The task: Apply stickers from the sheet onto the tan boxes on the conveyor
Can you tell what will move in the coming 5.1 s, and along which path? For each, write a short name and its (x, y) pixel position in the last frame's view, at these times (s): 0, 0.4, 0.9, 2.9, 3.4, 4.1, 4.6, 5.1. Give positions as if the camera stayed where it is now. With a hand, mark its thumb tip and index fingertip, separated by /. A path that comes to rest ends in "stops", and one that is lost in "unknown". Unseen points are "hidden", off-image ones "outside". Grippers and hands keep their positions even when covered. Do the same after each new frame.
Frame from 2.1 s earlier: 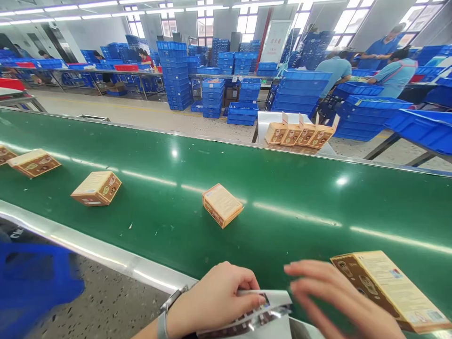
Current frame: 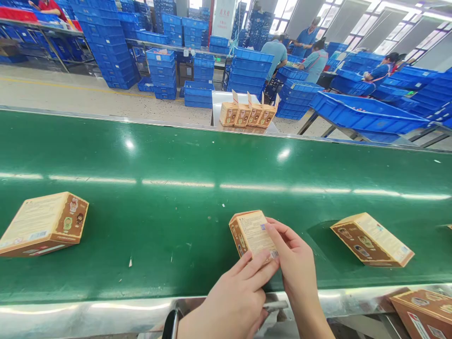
sticker sheet: (272, 315) (280, 317) (282, 310) outside (254, 314) (258, 310) (261, 299) (274, 302)
tan box: (253, 237) (261, 234) (285, 231) (388, 246) stops
tan box: (44, 224) (44, 224) (44, 224) (44, 224) (44, 224) (44, 224) (230, 224) (246, 224)
small holographic sticker: (264, 227) (277, 226) (297, 224) (297, 224) (297, 224) hidden hidden hidden
small holographic sticker: hidden hidden hidden hidden hidden (242, 220) (239, 213) (269, 217)
left hand: (273, 316)/(265, 294) (281, 314)/(273, 299) (282, 296)/(279, 301) outside (240, 307)/(243, 309) (243, 302)/(232, 307) (254, 288)/(247, 278) (269, 286)/(261, 278)
right hand: (265, 224)/(262, 227) (275, 223)/(276, 228) (340, 238)/(319, 233) unknown

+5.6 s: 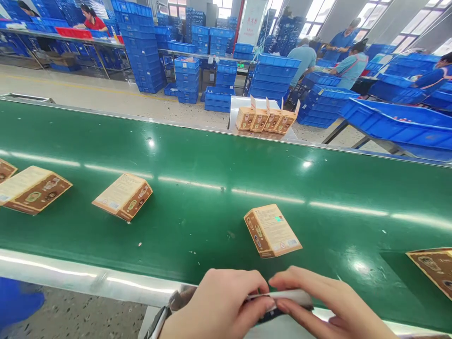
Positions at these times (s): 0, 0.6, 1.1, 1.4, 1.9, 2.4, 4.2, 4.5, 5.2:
sticker sheet: (272, 313) (251, 321) (207, 318) (214, 312) (226, 302) (225, 315) (229, 326) (220, 323) (194, 331)
tan box: (123, 197) (123, 197) (123, 197) (162, 219) (174, 239) (195, 241) (340, 277) stops
small holographic sticker: hidden hidden (210, 190) (174, 179) (196, 227) (211, 228) (264, 244) stops
left hand: (268, 304)/(265, 302) (242, 304)/(240, 312) (221, 332)/(213, 330) (208, 322)/(203, 322) (223, 304)/(217, 309) (222, 311)/(225, 305) (222, 315)/(220, 333) (218, 303)/(215, 329) (210, 335)/(203, 331)
right hand: (277, 303)/(271, 299) (274, 299)/(256, 302) (210, 212)/(216, 192) (179, 218)/(179, 180) (207, 220)/(209, 227) (220, 226)/(222, 231) (246, 307)/(235, 299) unknown

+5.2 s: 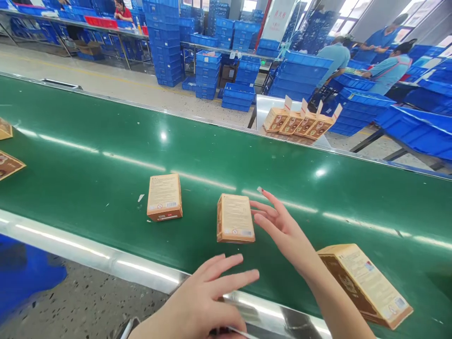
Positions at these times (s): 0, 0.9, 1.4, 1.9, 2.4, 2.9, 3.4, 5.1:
sticker sheet: (230, 332) (273, 318) (288, 324) (283, 322) (273, 313) (274, 313) (287, 320) (274, 312)
tan box: (235, 218) (260, 227) (278, 230) (372, 256) stops
tan box: (165, 197) (165, 197) (165, 197) (165, 197) (165, 197) (261, 222) (276, 228) (332, 244)
small holographic sticker: (260, 189) (271, 215) (287, 220) (308, 227) (308, 227) (308, 227) (308, 227) hidden
left hand: outside/(238, 333) (264, 294)/(258, 301) (280, 298)/(274, 307) (275, 303)/(272, 308) (265, 280)/(262, 300) (253, 283)/(252, 294) (272, 289)/(269, 299) (258, 299)/(249, 304)
right hand: (260, 212)/(261, 191) (267, 210)/(266, 220) (289, 210)/(295, 206) (303, 295)/(288, 298) (305, 301)/(285, 298) (274, 209)/(267, 212) (285, 214)/(282, 220) (312, 287)/(302, 278)

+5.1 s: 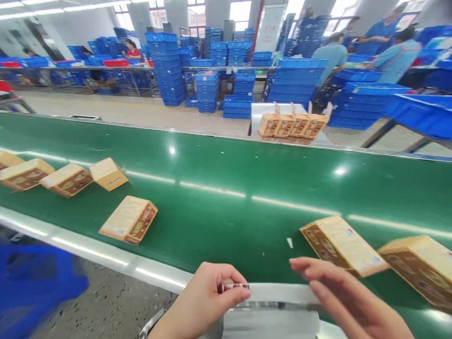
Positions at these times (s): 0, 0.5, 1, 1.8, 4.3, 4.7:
sticker sheet: (268, 309) (158, 320) (189, 292) (207, 309) hidden hidden
tan box: (129, 220) (139, 228) (149, 230) (168, 235) (397, 272) (397, 272)
tan box: (109, 174) (109, 174) (109, 174) (109, 174) (109, 174) (202, 224)
small holographic sticker: hidden (146, 190) (129, 209) (150, 227) hidden hidden
left hand: (252, 296)/(246, 302) (179, 324)/outside (175, 282)/(175, 289) (201, 289)/(202, 297) unknown
right hand: (304, 282)/(296, 274) (158, 221)/(172, 192) (172, 203)/(181, 207) (189, 221)/(199, 227) (221, 204)/(238, 169) (239, 219)/(208, 189)

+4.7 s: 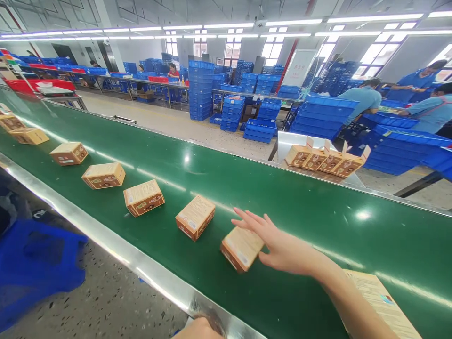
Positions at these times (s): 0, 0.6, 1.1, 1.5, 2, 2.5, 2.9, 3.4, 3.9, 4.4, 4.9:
tan box: (242, 247) (258, 273) (279, 285) (296, 293) (321, 308) (380, 335) stops
tan box: (196, 217) (196, 217) (196, 217) (196, 217) (196, 217) (242, 269) (261, 281) (261, 281) (306, 309) (325, 322) outside
tan box: (144, 198) (144, 198) (144, 198) (144, 198) (144, 198) (144, 198) (144, 198) (144, 198) (144, 198) (144, 198) (257, 264)
small holographic sticker: hidden (266, 229) (287, 272) (304, 281) outside stops
right hand: (265, 248)/(235, 208) (273, 260)/(265, 234) (288, 267)/(287, 284) (301, 275)/(299, 287) (319, 258)/(319, 251) (259, 303)/(252, 236) outside/(286, 337) (323, 327)/(317, 336) (317, 288)/(315, 306) (350, 296)/(361, 294) (265, 283)/(264, 233)

